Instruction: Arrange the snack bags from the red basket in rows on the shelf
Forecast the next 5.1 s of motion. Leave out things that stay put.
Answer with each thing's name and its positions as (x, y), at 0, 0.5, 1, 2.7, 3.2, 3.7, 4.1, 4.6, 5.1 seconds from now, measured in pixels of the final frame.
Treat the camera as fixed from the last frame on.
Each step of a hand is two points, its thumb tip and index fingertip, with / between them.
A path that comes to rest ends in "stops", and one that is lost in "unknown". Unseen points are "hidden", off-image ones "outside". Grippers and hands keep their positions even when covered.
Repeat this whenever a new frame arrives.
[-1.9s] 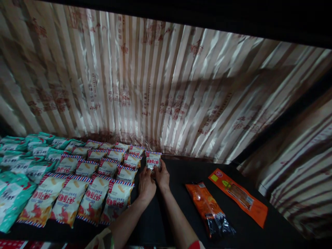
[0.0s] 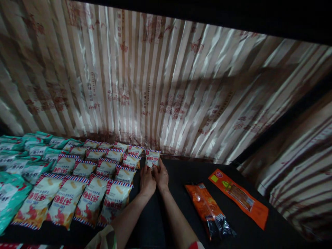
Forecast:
left hand: (150, 176)/(151, 168) (152, 191)/(157, 182) outside outside outside outside outside outside outside
right hand: (156, 166)/(159, 159) (158, 179)/(158, 174) outside/(133, 235) unknown

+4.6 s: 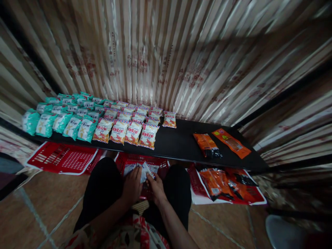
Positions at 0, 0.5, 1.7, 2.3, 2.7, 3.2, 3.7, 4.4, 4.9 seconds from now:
cream snack bag with striped edges: (140, 173) (144, 173) (154, 171) (156, 173) (160, 169) (163, 167) (161, 168) (163, 174) (165, 173)
left hand: (140, 183)/(141, 168) (146, 182)/(146, 167) (152, 169)/(156, 168) (156, 179)/(156, 169) (148, 157)/(157, 162) (159, 168)/(156, 161) (161, 170)/(159, 161) (163, 172)/(162, 164) (167, 162)/(163, 161)
right hand: (147, 173)/(149, 172) (152, 171)/(153, 170) (162, 168)/(162, 163) (166, 171)/(168, 167) (170, 170)/(172, 169) (168, 172)/(167, 173) (168, 171)/(178, 162) (166, 173)/(163, 166) (173, 170)/(167, 167)

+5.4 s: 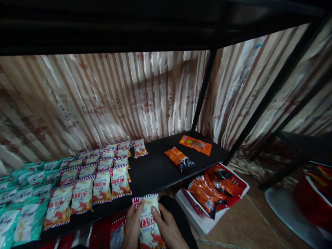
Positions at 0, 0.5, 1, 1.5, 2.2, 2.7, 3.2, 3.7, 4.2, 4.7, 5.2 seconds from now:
cream snack bag with striped edges: (148, 221) (148, 202) (147, 188) (146, 178) (145, 168) (143, 158) (142, 152) (140, 150) (138, 150) stops
left hand: (142, 200)/(144, 199) (146, 200)/(147, 198) (146, 188)/(144, 185) (145, 182)/(141, 178) (142, 174)/(138, 170) (142, 165)/(137, 161) (141, 158)/(138, 154) (139, 157)/(137, 152) (137, 156)/(134, 153) (138, 160)/(134, 156) (136, 162)/(133, 154)
right hand: (153, 208)/(147, 205) (151, 191)/(148, 190) (150, 188)/(148, 186) (150, 178)/(149, 176) (147, 171)/(147, 170) (145, 161)/(145, 158) (145, 154)/(145, 151) (143, 152)/(143, 150) (140, 151)/(140, 150) (142, 155)/(143, 154) (140, 154)/(140, 153)

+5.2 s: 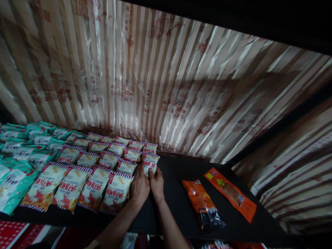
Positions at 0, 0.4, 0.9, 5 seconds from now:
cream snack bag with striped edges: (149, 165) (149, 161) (148, 161) (144, 168)
left hand: (143, 177)/(144, 165) (142, 181)/(146, 169) (142, 183)/(146, 170) outside
right hand: (151, 169)/(152, 166) (150, 167)/(152, 163) (150, 167)/(155, 161) outside

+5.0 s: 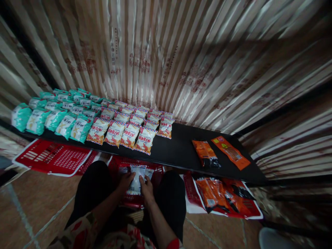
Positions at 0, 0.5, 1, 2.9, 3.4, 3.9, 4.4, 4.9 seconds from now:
left hand: (137, 172)/(136, 176) (132, 172)/(133, 174) (129, 175)/(130, 178) (128, 177)/(129, 179) (131, 181)/(131, 180) (130, 183)/(126, 179) (129, 186)/(132, 175) (131, 199)/(137, 186)
right hand: (140, 175)/(141, 175) (139, 178)/(139, 177) (140, 181)/(137, 180) (144, 181)/(142, 179) (144, 181)/(142, 179) (145, 180)/(145, 179) (143, 181)/(143, 181) (144, 181)/(142, 183)

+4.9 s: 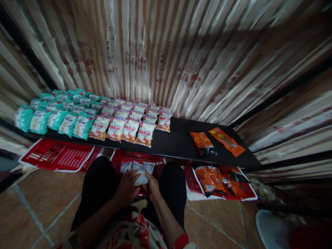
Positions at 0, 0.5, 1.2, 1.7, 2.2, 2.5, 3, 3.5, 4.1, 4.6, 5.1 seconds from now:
cream snack bag with striped edges: (140, 176) (139, 178) (136, 175) (141, 172) (149, 166) (152, 164) (159, 158) (164, 153) (167, 145) (168, 139) (167, 134)
left hand: (135, 187)/(141, 176) (132, 183)/(138, 176) (137, 171)/(135, 168) (139, 166)/(139, 163) (148, 167)/(146, 163) (153, 165)/(150, 161) (159, 157)/(156, 155) (160, 159)/(158, 154) (161, 151)/(159, 147) (161, 152)/(162, 143) (162, 150)/(163, 139)
right hand: (146, 171)/(145, 174) (144, 170)/(143, 174) (139, 175)/(138, 170) (148, 169)/(146, 175) (158, 165)/(151, 169) (161, 163)/(153, 165) (165, 163)/(160, 159) (170, 157)/(165, 155) (171, 149)/(169, 148) (170, 142)/(168, 142) (170, 137)/(169, 138)

